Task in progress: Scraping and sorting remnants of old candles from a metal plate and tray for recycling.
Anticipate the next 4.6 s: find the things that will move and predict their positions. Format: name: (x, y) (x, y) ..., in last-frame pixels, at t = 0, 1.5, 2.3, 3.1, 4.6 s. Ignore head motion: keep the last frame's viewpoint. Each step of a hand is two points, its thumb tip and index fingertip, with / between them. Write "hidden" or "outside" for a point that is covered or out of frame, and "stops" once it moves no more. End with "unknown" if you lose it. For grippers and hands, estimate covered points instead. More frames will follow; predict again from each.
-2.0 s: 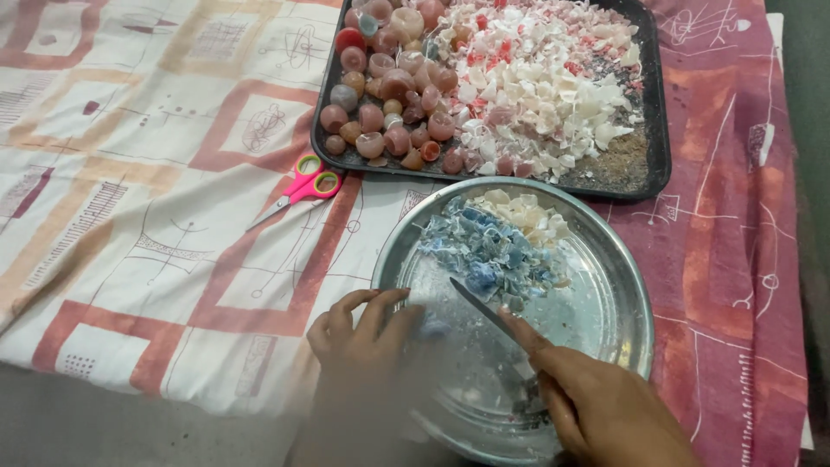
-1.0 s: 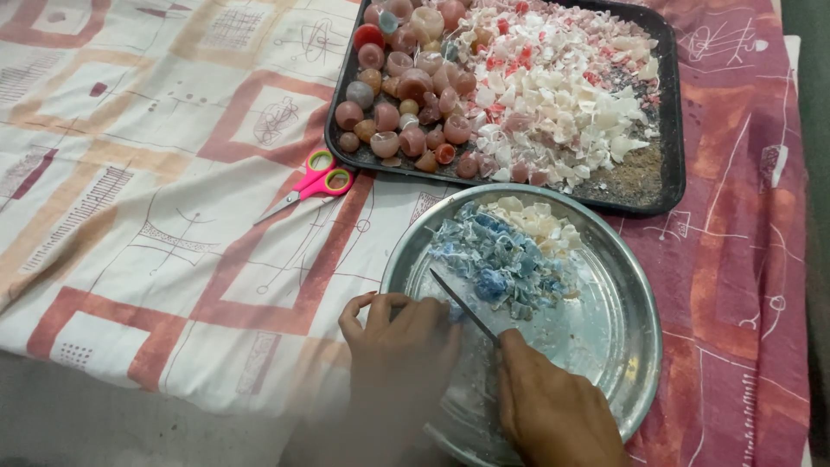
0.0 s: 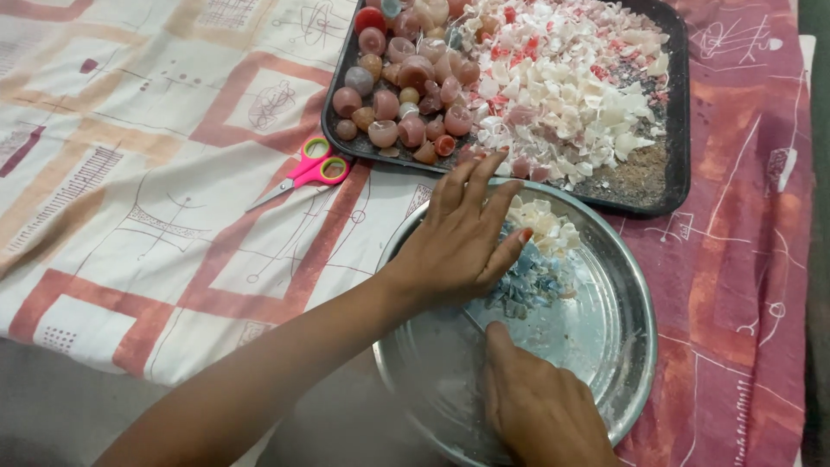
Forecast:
table knife with pale handle: (480, 328) (493, 319) hidden hidden (529, 353)
left hand: (521, 235)/(510, 180) (462, 341)/(418, 293) (506, 290)/(469, 231) (514, 258)/(526, 197) (449, 355)/(446, 343)
right hand: (492, 367)/(494, 332) (500, 343)/(506, 321) (480, 356)/(480, 325) (474, 361)/(470, 326) (538, 379)/(539, 365)

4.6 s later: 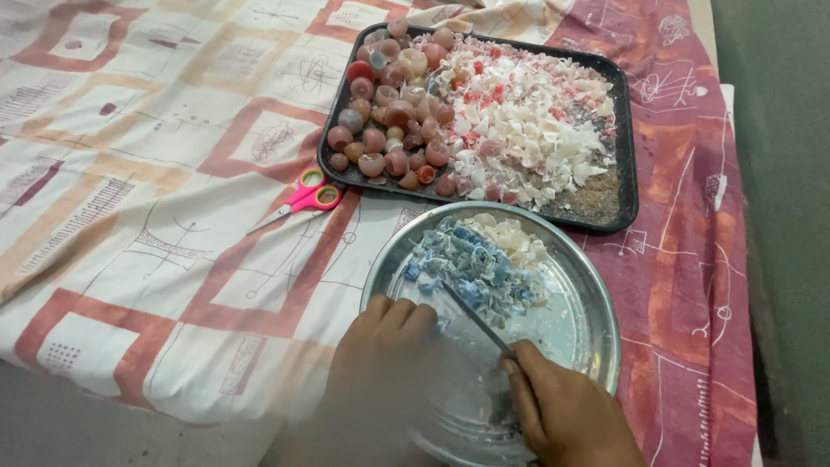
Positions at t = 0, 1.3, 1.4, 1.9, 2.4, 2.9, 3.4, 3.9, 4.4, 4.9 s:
table knife with pale handle: (503, 348) hidden hidden hidden (476, 367) (503, 325) (608, 226) (605, 231) (611, 245) (591, 224)
translucent white wax shell: (394, 134) (394, 134) (394, 134) (394, 134) (394, 134) (394, 134) (394, 134) (428, 168) (469, 209) (518, 259)
left hand: (430, 351)/(427, 340) (507, 284)/(505, 231) (505, 282)/(505, 230) (495, 275)/(507, 222) (381, 187)/(424, 154) (282, 176)/(342, 152) (313, 180)/(336, 179) (409, 132)/(386, 119) (415, 126)/(405, 108) (508, 262)/(518, 259)
right hand: (512, 370)/(513, 359) (498, 375)/(487, 352) (494, 381)/(484, 353) (496, 363)/(486, 336) (490, 380)/(495, 365) (511, 340)/(525, 344) (609, 253)/(593, 258) (606, 247)/(588, 251) (607, 253)/(589, 259) (586, 236)/(567, 244)

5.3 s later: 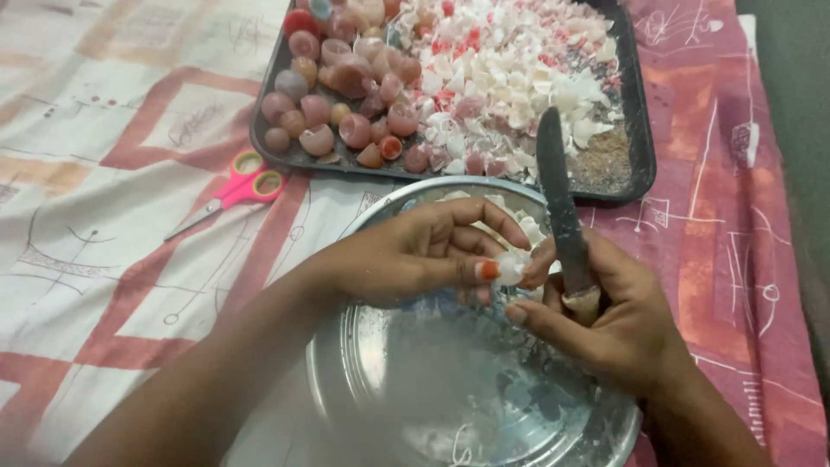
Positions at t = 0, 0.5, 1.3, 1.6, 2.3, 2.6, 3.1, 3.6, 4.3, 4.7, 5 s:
table knife with pale handle: (573, 266) (573, 258) (494, 438) (499, 390) (569, 264) (542, 284) (539, 286) (544, 282) (494, 292) stops
translucent white wax shell: (511, 267) (506, 264) (397, 264) (410, 283) (478, 316) (480, 288) (479, 305) (433, 215) (422, 217) stops
left hand: (496, 273)/(523, 250) (488, 281)/(510, 258) (405, 267)/(400, 293) (424, 280)/(410, 301) (473, 373)/(489, 322) (467, 329)/(489, 277) (463, 339)/(483, 292) (415, 263)/(435, 214) (408, 248)/(440, 195) (410, 246)/(435, 193) (402, 246)/(431, 194)
right hand: (521, 313)/(529, 275) (527, 283)/(533, 269) outside/(480, 449) (519, 419)/(503, 406) (542, 275)/(524, 281) (561, 289)/(531, 290) (550, 300)/(534, 291) (556, 322)/(546, 273) (502, 330)/(489, 279) (501, 333)/(494, 271) (495, 336)/(491, 273)

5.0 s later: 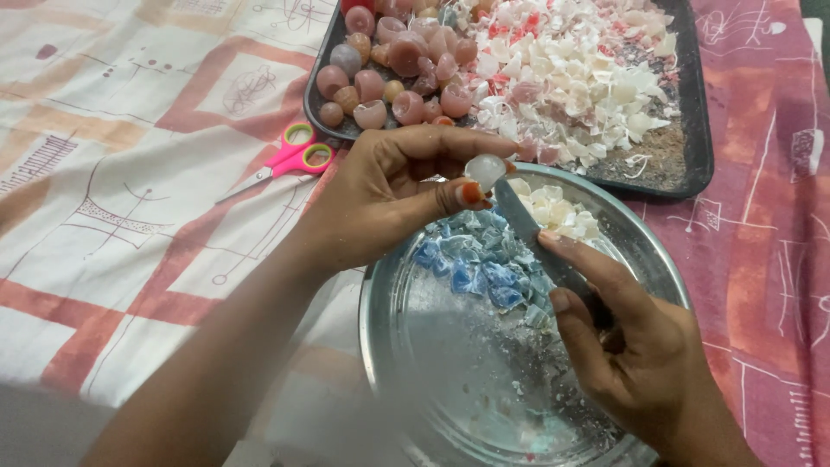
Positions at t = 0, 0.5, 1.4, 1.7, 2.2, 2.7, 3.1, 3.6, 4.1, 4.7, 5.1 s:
table knife with pale handle: (555, 262) (562, 273) (549, 288) (552, 300) (575, 355) (578, 368) (617, 385) (565, 383) (550, 367) (560, 370) (568, 370)
translucent white wax shell: (485, 171) (500, 220) (501, 248) (509, 268) (501, 305) (489, 353) (477, 402) hidden hidden hidden hidden
left hand: (477, 195)/(507, 145) (486, 232)/(521, 206) (495, 249)/(529, 237) (482, 262)/(526, 240) (491, 293)/(536, 272) (496, 292)/(553, 274) (459, 455)/(481, 399) outside/(490, 432) (470, 451)/(493, 406) (575, 333)/(543, 225) (561, 331)/(534, 222)
right hand: (555, 306)/(556, 238) (561, 305)/(578, 257) (572, 351)/(561, 278) (575, 359)/(562, 298) (580, 389)/(554, 354) (589, 395)/(538, 374) (626, 420)/(618, 396) (557, 416)/(534, 363) (530, 395)/(529, 366) (518, 385)/(525, 365) (521, 391)/(518, 371)

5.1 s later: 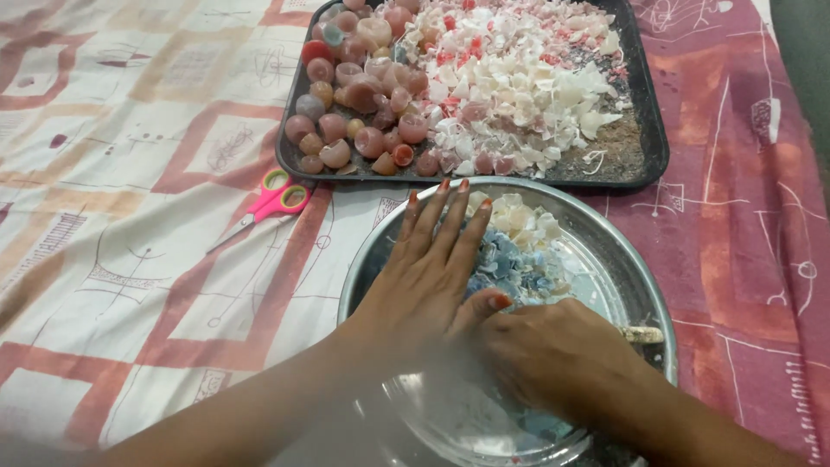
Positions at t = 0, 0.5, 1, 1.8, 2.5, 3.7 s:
table knife with pale handle: (525, 335) (531, 348) (530, 355) (519, 329) (521, 324) (479, 295)
left hand: (504, 296)/(475, 206) (500, 321)/(482, 218) (502, 319)/(481, 225) (500, 264)/(485, 186) (446, 357)/(395, 303) (438, 333)/(429, 304)
right hand: (491, 363)/(489, 346) (491, 371)/(479, 353) (481, 380)/(490, 369) (496, 334)/(472, 312) (509, 340)/(526, 322) (458, 309)/(463, 299)

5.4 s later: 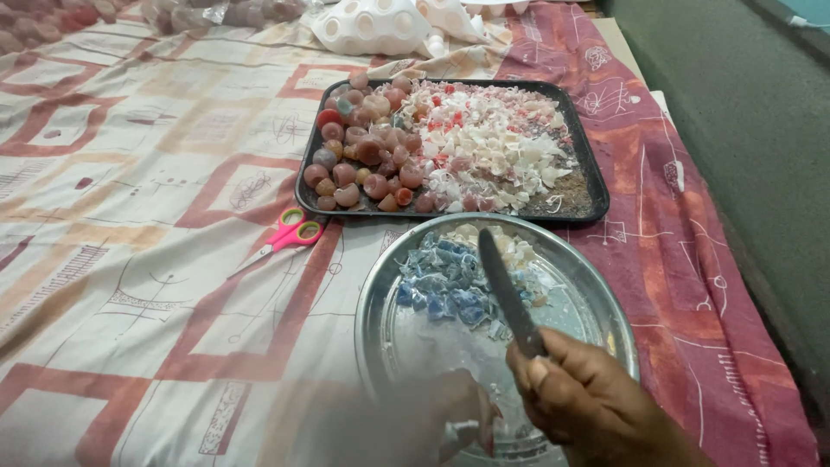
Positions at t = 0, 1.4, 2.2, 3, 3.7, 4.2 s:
table knife with pale handle: (529, 340) (496, 368) (526, 374) (510, 374) (490, 366) (479, 377)
left hand: outside (430, 349)/(393, 273) (434, 342)/(426, 328) (431, 364)/(422, 340) (512, 274)/(489, 224) (496, 295)/(467, 237)
right hand: (541, 372)/(532, 391) (503, 384)/(489, 348) (522, 389)/(522, 351) (521, 395)/(514, 357) (473, 376)/(463, 349) (473, 396)/(457, 370)

